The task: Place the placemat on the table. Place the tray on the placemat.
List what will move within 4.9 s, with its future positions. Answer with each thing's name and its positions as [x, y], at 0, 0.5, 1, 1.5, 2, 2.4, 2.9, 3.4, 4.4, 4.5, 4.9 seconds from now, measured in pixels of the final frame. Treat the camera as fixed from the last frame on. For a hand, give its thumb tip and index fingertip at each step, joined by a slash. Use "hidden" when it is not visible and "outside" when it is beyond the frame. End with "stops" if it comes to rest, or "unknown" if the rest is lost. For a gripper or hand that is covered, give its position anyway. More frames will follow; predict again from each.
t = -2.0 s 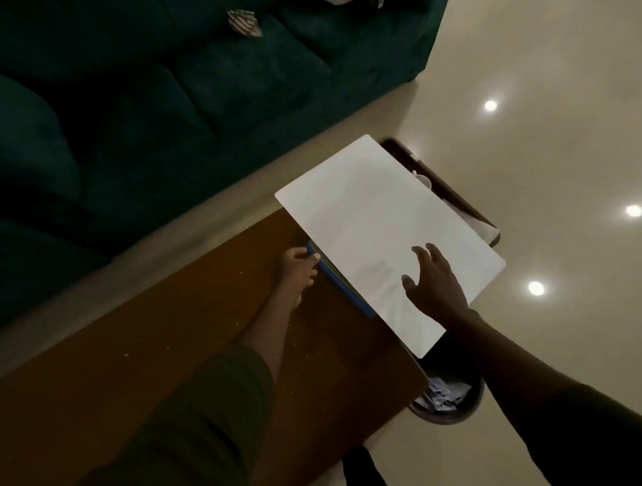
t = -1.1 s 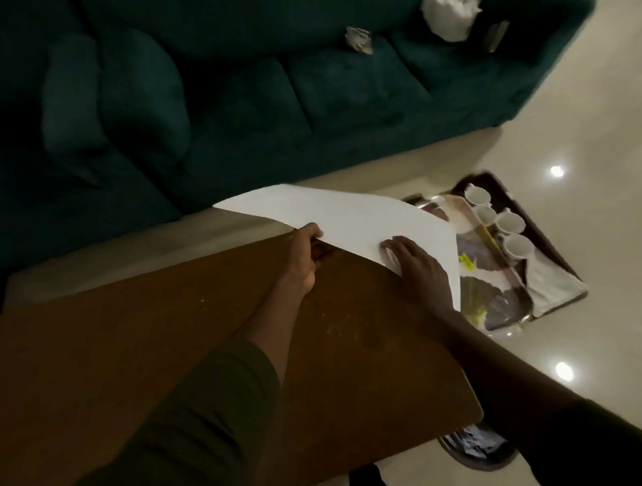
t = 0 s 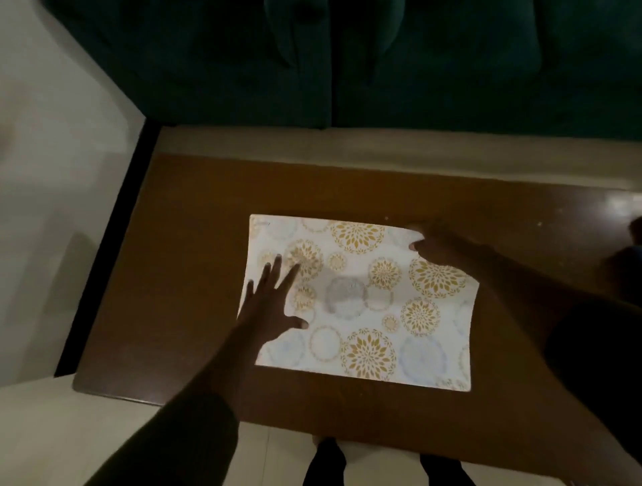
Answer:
white placemat with gold floral pattern: [359, 301] [339, 293] [342, 288] stops
leaf-patterned serving tray: outside outside outside outside outside outside outside outside [173, 292] [175, 289] [179, 283]
left hand: [310, 323]/[291, 261] [330, 335]/[297, 276] [326, 330]/[301, 270] [352, 302]/[327, 250] [615, 302]/[603, 246] outside outside [525, 229]/[501, 216] [156, 293]/[161, 284] [159, 291]/[161, 281] [159, 287]/[161, 277]
right hand: [411, 246]/[403, 225] [372, 325]/[391, 286] [376, 333]/[397, 292] [436, 303]/[448, 273] outside outside outside outside/[627, 317] [239, 293]/[249, 290] [238, 292]/[250, 289] [237, 299]/[246, 292]

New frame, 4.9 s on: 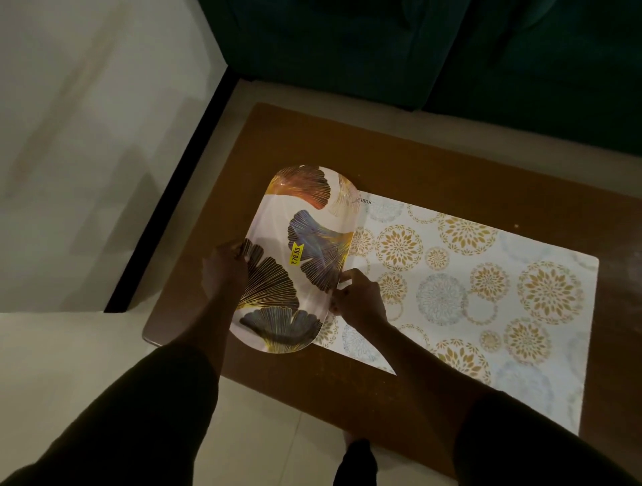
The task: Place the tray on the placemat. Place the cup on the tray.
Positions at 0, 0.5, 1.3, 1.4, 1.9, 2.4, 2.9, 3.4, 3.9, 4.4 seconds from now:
white cup: outside outside outside outside outside outside outside outside outside [376, 193]
white cup: outside outside outside outside outside outside outside outside outside [477, 186]
left hand: [245, 254]/[247, 243] [239, 251]/[243, 240] [572, 240]/[557, 210] outside outside outside outside outside outside [365, 220]/[371, 177]
right hand: [330, 286]/[337, 280] [327, 282]/[335, 276] outside outside outside outside outside outside outside [441, 209]/[477, 174]

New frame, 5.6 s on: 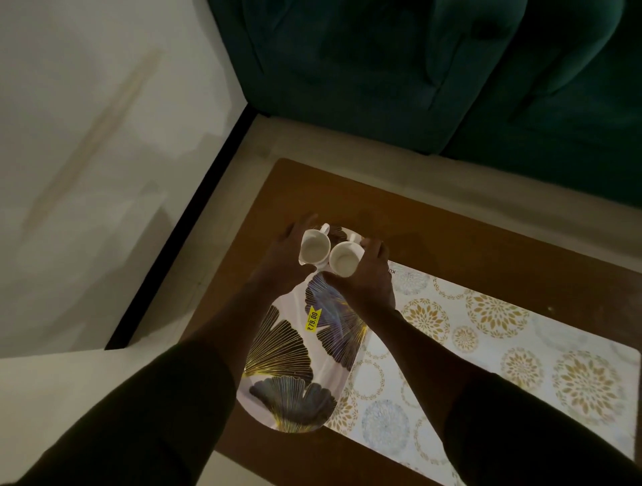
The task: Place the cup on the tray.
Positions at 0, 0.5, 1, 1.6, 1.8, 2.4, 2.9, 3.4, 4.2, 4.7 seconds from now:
white cup: outside outside outside outside outside outside outside outside [426, 323] [306, 307]
white cup: outside outside outside outside outside outside outside outside [544, 336] [360, 323]
left hand: [316, 265]/[310, 214] [363, 240]/[369, 202] outside outside outside outside outside outside [407, 339]/[415, 285] [302, 326]/[306, 282]
right hand: [319, 272]/[360, 242] [439, 242]/[457, 237] outside outside outside outside outside outside [486, 337]/[528, 302] [340, 336]/[360, 293]

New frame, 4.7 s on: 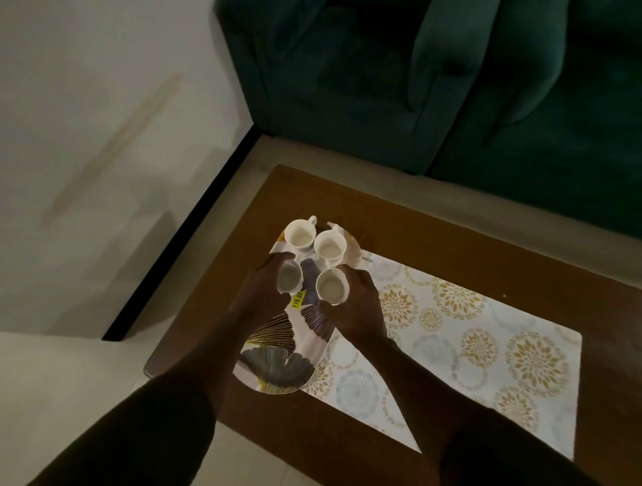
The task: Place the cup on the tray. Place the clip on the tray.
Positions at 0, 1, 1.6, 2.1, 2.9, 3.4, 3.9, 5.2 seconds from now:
white cup: [289, 277] [287, 262] stops
white cup: [332, 287] [319, 274] stops
triangular steel napkin holder (clip): outside outside outside outside outside outside [522, 331] hidden
left hand: [286, 299]/[291, 262] [292, 284]/[280, 244] [509, 282]/[511, 259] outside outside outside [544, 334]/[525, 315] [410, 296]/[372, 273]
right hand: [317, 304]/[337, 270] [315, 286]/[347, 257] [593, 322]/[595, 305] outside outside outside [567, 363]/[542, 329] [479, 337]/[475, 321]

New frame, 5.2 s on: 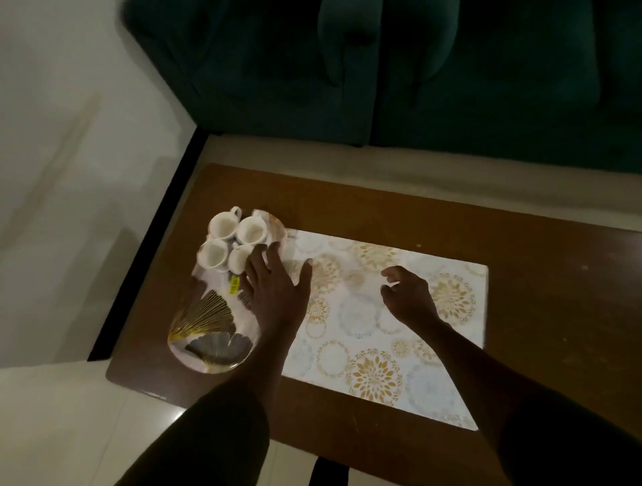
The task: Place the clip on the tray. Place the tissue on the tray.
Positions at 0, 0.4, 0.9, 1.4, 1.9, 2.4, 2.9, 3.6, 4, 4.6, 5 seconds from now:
folded white tissues: outside outside outside outside outside outside outside [379, 265] [361, 273] [356, 275] [340, 270]
left hand: [308, 262]/[275, 248] [525, 274]/[514, 249] outside outside outside outside outside [363, 254]/[376, 266] [364, 249]/[369, 254] [353, 242]/[360, 248] [332, 286]/[337, 284]
right hand: [385, 286]/[383, 273] [603, 311]/[617, 286] outside outside outside outside outside/[631, 272] [376, 261]/[372, 249] [366, 211]/[351, 229] [366, 271]/[363, 260] [340, 264]/[354, 252]

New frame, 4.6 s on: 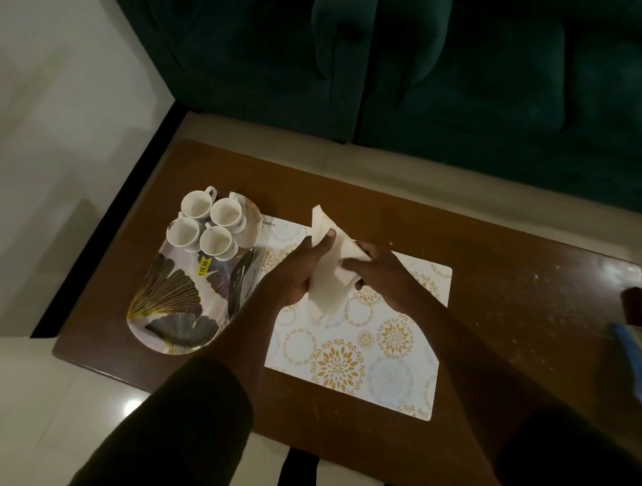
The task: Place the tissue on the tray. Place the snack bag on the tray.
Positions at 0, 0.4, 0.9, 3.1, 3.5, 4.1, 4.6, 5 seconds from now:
folded white tissues: [331, 266] [313, 260] [239, 281] [242, 286] [240, 272] [240, 303] hidden hidden
left hand: [331, 232]/[337, 240] [306, 274]/[311, 273] [233, 308]/[227, 313] [206, 299]/[202, 308] [238, 290]/[229, 290] [341, 255]/[329, 247] [536, 314]/[525, 270] outside/[627, 344]
right hand: [341, 262]/[339, 252] [316, 253]/[331, 244] [236, 259]/[243, 223] [257, 235]/[262, 234] [265, 237]/[265, 238] [378, 247]/[385, 228] [638, 361]/outside outside

